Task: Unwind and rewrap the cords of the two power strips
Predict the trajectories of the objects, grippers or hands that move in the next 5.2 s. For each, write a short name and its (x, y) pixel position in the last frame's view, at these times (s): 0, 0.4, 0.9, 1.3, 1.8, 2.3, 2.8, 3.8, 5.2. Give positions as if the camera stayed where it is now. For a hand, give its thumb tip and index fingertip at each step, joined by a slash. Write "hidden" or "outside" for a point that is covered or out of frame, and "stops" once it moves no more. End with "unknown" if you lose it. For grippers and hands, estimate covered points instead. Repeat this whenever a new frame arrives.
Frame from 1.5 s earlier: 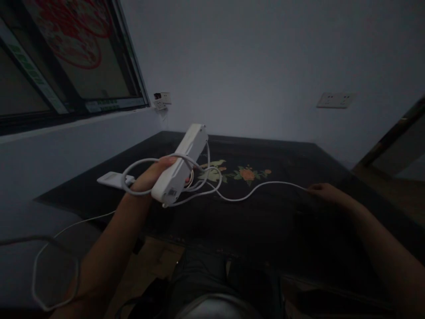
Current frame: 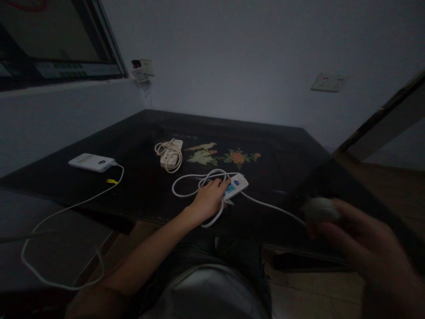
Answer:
white power strip with blue sockets and cord: (224, 191) (222, 192) (221, 192) (220, 193) (224, 195) (226, 194) (229, 183) (226, 180) (226, 190)
left hand: (223, 202)/(232, 180) (210, 207)/(213, 183) (206, 210)/(204, 196) (208, 213)/(206, 189) (210, 219)/(215, 196) (210, 208)/(215, 190) (213, 196)/(214, 182) (209, 194)/(208, 182) (215, 212)/(218, 192)
right hand: (312, 218)/(308, 218) (245, 198)/(241, 197) (236, 202)/(231, 205) (242, 197)/(235, 197) (229, 227)/(227, 230) (228, 219)/(227, 220) (237, 227)/(236, 229) (279, 240)/(275, 244) (246, 195)/(244, 183)

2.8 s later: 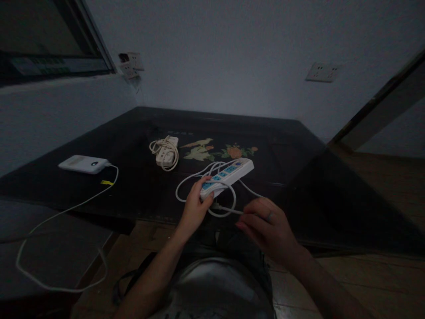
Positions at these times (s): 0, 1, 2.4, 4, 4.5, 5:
white power strip with blue sockets and cord: (226, 178) (223, 175) (224, 185) (197, 150) stops
left hand: (211, 192)/(211, 178) (207, 190)/(206, 178) (214, 208)/(216, 188) (193, 160)/(192, 152) (194, 161)/(194, 152) (235, 160)/(235, 170)
right hand: (236, 221)/(235, 223) (277, 231)/(273, 235) (244, 189)/(242, 177) (208, 155)/(211, 149) (205, 155)/(206, 150) (231, 158)/(221, 163)

